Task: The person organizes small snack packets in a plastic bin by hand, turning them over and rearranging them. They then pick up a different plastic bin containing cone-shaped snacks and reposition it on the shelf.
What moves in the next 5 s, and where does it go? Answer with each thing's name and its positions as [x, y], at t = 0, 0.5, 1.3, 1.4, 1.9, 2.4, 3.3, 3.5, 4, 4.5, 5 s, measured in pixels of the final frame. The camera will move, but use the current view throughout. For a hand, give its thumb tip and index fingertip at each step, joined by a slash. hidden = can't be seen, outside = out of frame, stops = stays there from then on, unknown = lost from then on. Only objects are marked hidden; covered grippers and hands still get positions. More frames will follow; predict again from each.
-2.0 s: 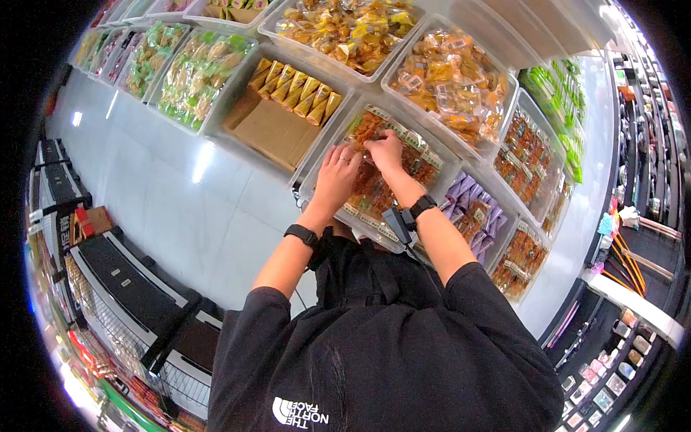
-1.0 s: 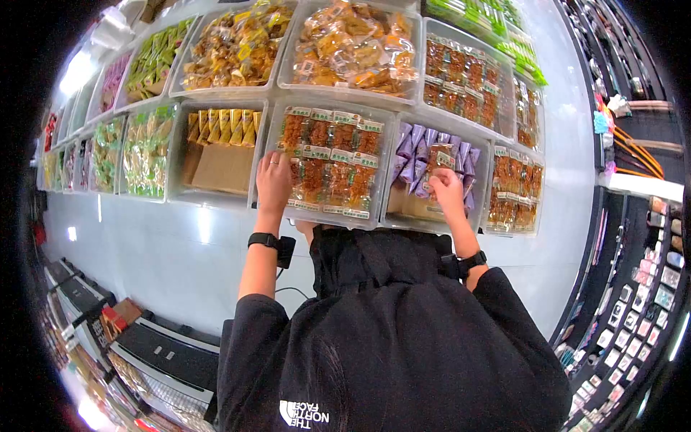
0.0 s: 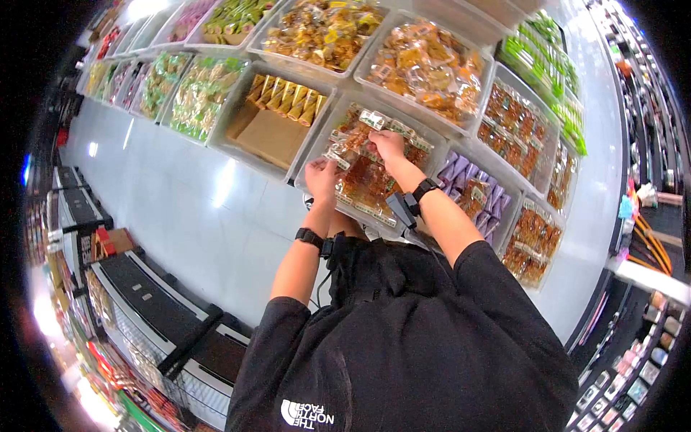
clear packet of brown snack with green label: [355, 140] [352, 128] stops
clear packet of brown snack with red-marked label: [473, 201] [473, 201] [473, 201] [473, 201] [475, 218] [459, 199] [374, 137] [377, 137] [387, 144] [373, 140] [374, 140]
left hand: [335, 156]/[327, 157] [332, 153]/[333, 148] [340, 158]/[341, 145] [344, 159]/[346, 144] [441, 213]/[447, 209] [421, 207]/[421, 195] [355, 167]/[359, 158] [357, 164]/[359, 158] [363, 151]/[358, 151] [354, 158]/[356, 163] [352, 157]/[356, 166]
right hand: [371, 133]/[370, 137] [370, 122]/[373, 119] [486, 210]/[486, 208] [486, 217]/[490, 219] [467, 210]/[484, 212] [460, 192]/[460, 191] [389, 137]/[399, 132] [390, 141]/[403, 131] [410, 135]/[407, 139] [384, 137]/[388, 136] [387, 137]/[396, 133]

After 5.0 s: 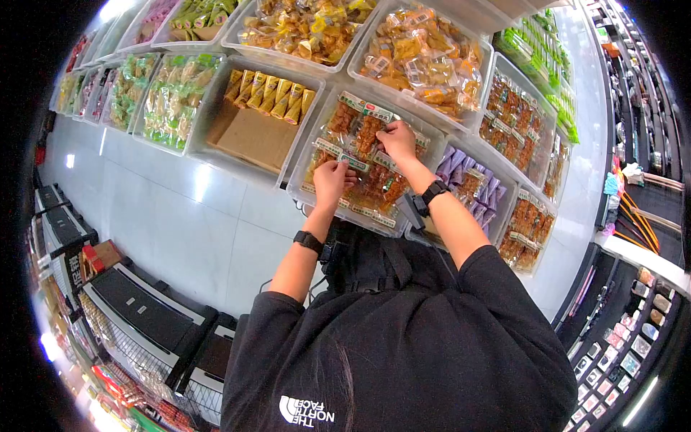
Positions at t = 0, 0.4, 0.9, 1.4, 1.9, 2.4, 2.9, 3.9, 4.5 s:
clear packet of brown snack with green label: [471, 187] [471, 187] [471, 187] [465, 192] [460, 190] [422, 193] [413, 190] [393, 150] [394, 149]
left hand: [345, 156]/[349, 165] [344, 154]/[349, 163] [350, 164]/[350, 175] [448, 206]/[444, 203] [437, 206]/[431, 197] [400, 222]/[411, 213] [390, 211]/[381, 187] [373, 170]/[376, 166] [377, 174]/[378, 168]
right hand: [379, 130]/[388, 124] [391, 140]/[400, 130] [471, 192]/[471, 188] [468, 192]/[480, 199] [457, 195]/[457, 187] [443, 167]/[421, 169] [439, 175]/[439, 168] [409, 125]/[412, 124] [409, 129]/[416, 123]

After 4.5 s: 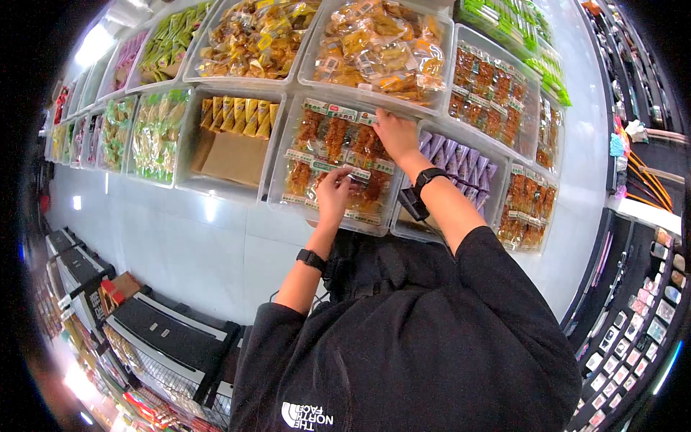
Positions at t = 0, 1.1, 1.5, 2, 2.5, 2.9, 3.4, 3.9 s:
left hand: [349, 175]/[351, 168] [343, 185]/[338, 171] [338, 187]/[334, 173] [319, 201]/[319, 193] [230, 274]/[234, 271] [231, 302]/[235, 300] [159, 265]/[162, 263] [146, 264]/[150, 266]
right hand: [376, 122]/[382, 115] [434, 196]/[433, 191] [448, 229]/[447, 227] [415, 236]/[414, 234] [292, 247]/[294, 246] [231, 228]/[231, 227] [134, 192]/[135, 190] [123, 204]/[124, 203]

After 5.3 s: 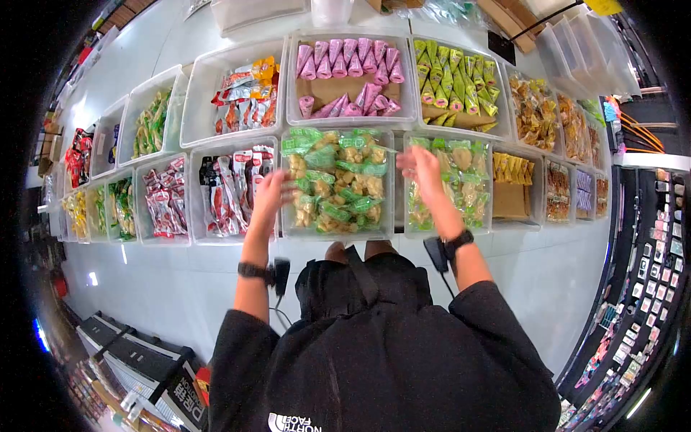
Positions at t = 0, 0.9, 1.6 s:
clear plastic bin of pink cone snacks: [350, 80] [349, 70] [342, 185]
left hand: [282, 156]/[291, 159] [294, 111]/[302, 116] [285, 244]/[295, 243]
right hand: [414, 134]/[406, 139] [404, 112]/[397, 116] [394, 244]/[389, 248]

